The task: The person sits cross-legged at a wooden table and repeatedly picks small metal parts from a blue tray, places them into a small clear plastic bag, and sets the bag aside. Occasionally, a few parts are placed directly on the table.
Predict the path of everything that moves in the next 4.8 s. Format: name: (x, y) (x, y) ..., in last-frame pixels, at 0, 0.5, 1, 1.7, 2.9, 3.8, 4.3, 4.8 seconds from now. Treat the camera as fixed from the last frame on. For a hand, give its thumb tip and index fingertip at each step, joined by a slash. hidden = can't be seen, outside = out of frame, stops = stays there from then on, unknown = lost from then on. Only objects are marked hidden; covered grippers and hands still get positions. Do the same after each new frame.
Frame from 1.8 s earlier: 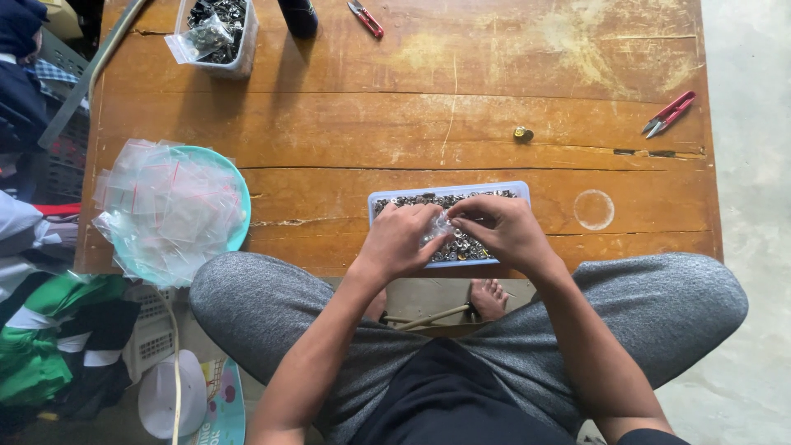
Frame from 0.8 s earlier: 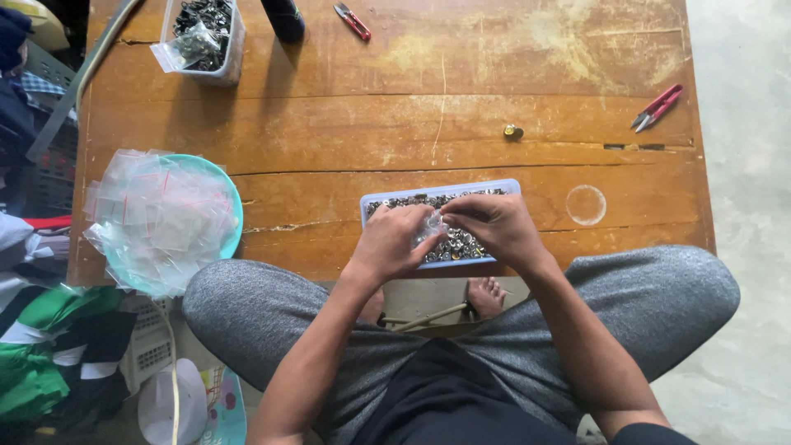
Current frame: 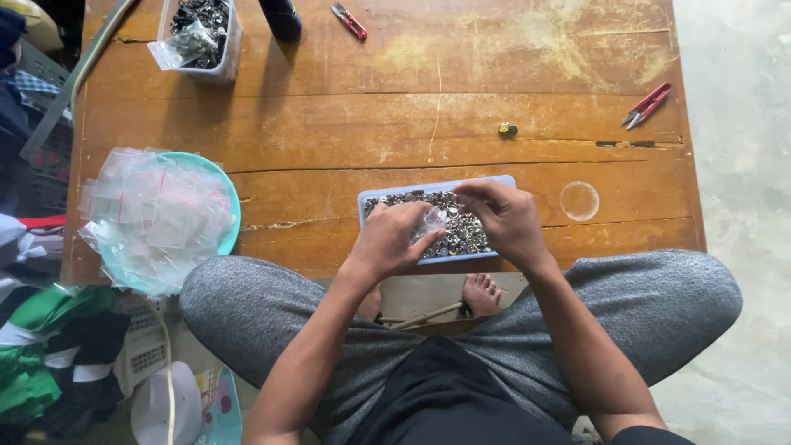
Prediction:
right hand: (459, 198)/(454, 188) (454, 202)/(448, 195) (448, 194)/(454, 195) (458, 214)/(446, 201) (456, 204)/(446, 197) (463, 197)/(454, 189) (443, 215)/(439, 203) (449, 211)/(445, 194)

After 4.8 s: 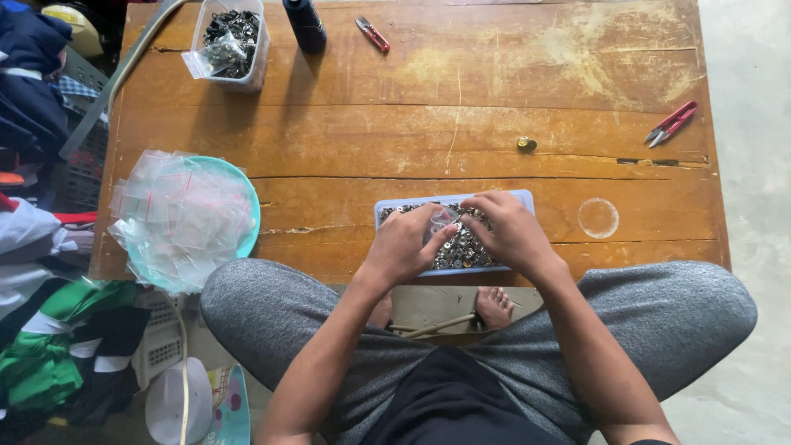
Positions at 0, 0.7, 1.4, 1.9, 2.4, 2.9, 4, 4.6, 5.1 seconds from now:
small clear plastic bag: (441, 222) (442, 223) (443, 223) (442, 224) (445, 229) (444, 232) (439, 236) (436, 237) (446, 242)
left hand: (456, 231)/(447, 216) (455, 231)/(446, 220) (459, 231)/(449, 218) (456, 232)/(448, 216) (457, 236)/(449, 220) (454, 240)/(453, 223) (460, 243)/(455, 226) (460, 239)/(452, 227) (449, 266)/(464, 223)
right hand: (464, 220)/(461, 203) (463, 222)/(458, 219) (462, 212)/(455, 209) (463, 216)/(460, 200) (462, 211)/(458, 203) (460, 223)/(457, 220) (452, 228)/(451, 222) (446, 239)/(440, 234) (461, 237)/(461, 240)

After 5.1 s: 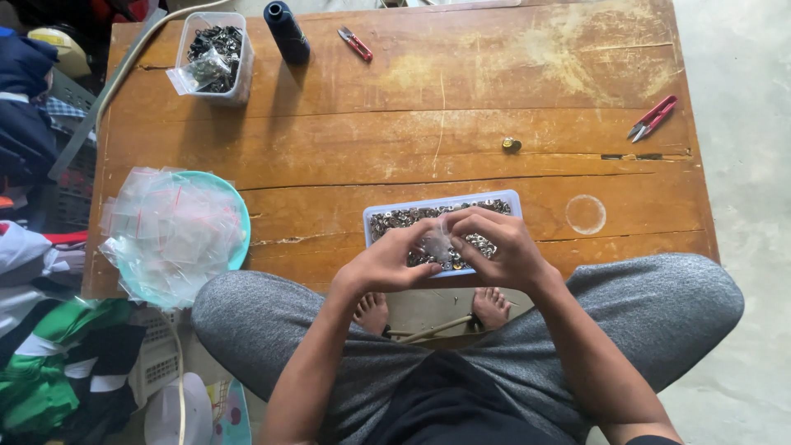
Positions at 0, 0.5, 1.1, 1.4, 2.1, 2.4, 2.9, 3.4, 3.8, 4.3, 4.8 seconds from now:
small clear plastic bag: (436, 244) (443, 247) (443, 243) (446, 242) (446, 238) (451, 246) (454, 252) (454, 218) (469, 191) (457, 207) (432, 226)
left hand: (440, 267)/(453, 224) (452, 270)/(453, 261) (452, 267)/(455, 256) (454, 260)/(458, 241) (460, 266)/(460, 249) (464, 274)/(470, 243) (461, 289)/(473, 270) (456, 240)/(455, 220) (446, 215)/(436, 186) (464, 239)/(439, 179) (454, 240)/(444, 203)
right hand: (450, 238)/(451, 241) (450, 240)/(453, 241) (455, 237)/(451, 236) (456, 235)/(452, 234) (451, 230)/(447, 229) (463, 232)/(454, 227) (473, 236)/(457, 232) (482, 217)/(468, 206) (491, 188)/(491, 185) (479, 210)/(463, 203) (451, 230)/(439, 212)

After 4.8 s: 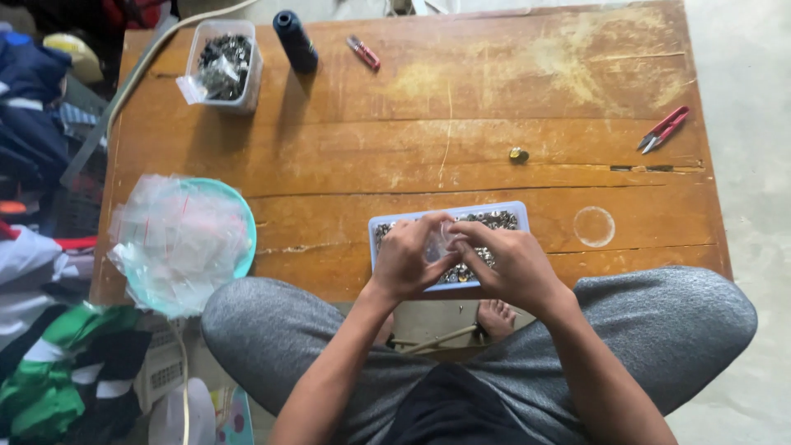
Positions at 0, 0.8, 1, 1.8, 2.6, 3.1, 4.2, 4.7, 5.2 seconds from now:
left hand: (461, 256)/(451, 218) (460, 257)/(455, 220) (461, 258)/(458, 218) (462, 260)/(456, 213) (462, 262)/(457, 216) (456, 260)/(451, 217) (457, 263)/(455, 228) (465, 256)/(457, 227) (461, 249)/(449, 235)
right hand: (458, 247)/(447, 229) (457, 255)/(461, 249) (465, 249)/(455, 242) (460, 243)/(459, 234) (463, 242)/(452, 230) (463, 233)/(458, 219) (463, 245)/(452, 236) (460, 231)/(446, 236) (469, 222)/(458, 211)

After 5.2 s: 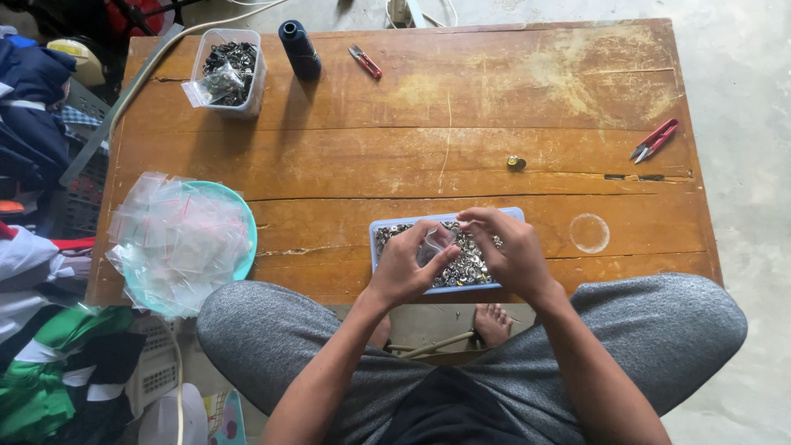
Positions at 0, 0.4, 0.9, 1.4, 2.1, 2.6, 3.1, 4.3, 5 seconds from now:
small clear plastic bag: (435, 244) (430, 243) (430, 236) (433, 243) (439, 246) (446, 255) (445, 258) (415, 241) (412, 237)
left hand: (461, 253)/(450, 239) (459, 247)/(449, 235) (454, 243)/(439, 230) (451, 249)/(439, 236) (450, 260)/(444, 234) (461, 263)/(451, 241) (467, 265)/(456, 248) (443, 243)/(436, 233) (438, 240)/(430, 231)
right hand: (470, 226)/(459, 215) (446, 251)/(441, 232) (454, 243)/(440, 229) (458, 233)/(444, 224) (469, 234)/(465, 225) (457, 233)/(446, 225) (453, 228)/(444, 221) (450, 279)/(455, 230) (459, 251)/(445, 235)

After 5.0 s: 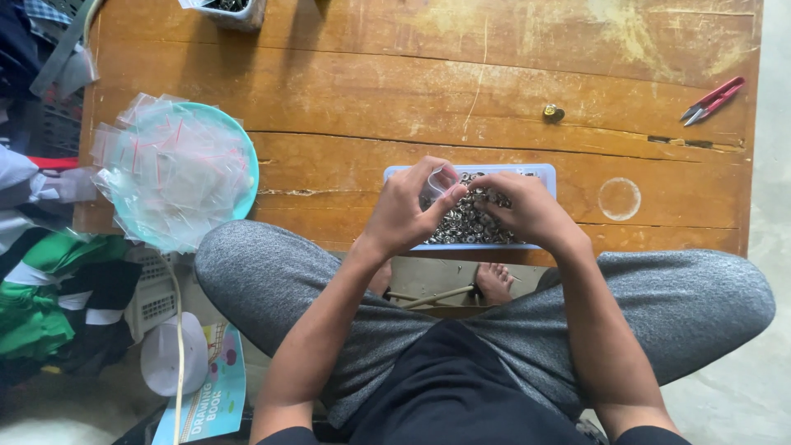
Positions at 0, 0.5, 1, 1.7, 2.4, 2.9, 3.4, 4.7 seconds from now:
small clear plastic bag: (438, 185) (439, 186) (441, 186) (445, 189) (460, 204) (463, 209) (448, 196) (452, 209)
left hand: (468, 192)/(458, 180) (466, 193)/(458, 182) (468, 194)/(460, 184) (470, 199)/(461, 186) (466, 215)/(465, 189) (469, 219)/(471, 197) (475, 200)/(462, 187) (474, 194)/(473, 181)
right hand: (481, 206)/(468, 186) (492, 200)/(480, 180) (505, 183)/(487, 172) (499, 192)/(483, 181) (493, 197)/(483, 186) (477, 200)/(473, 190) (490, 177)/(482, 172) (481, 188)/(467, 185)

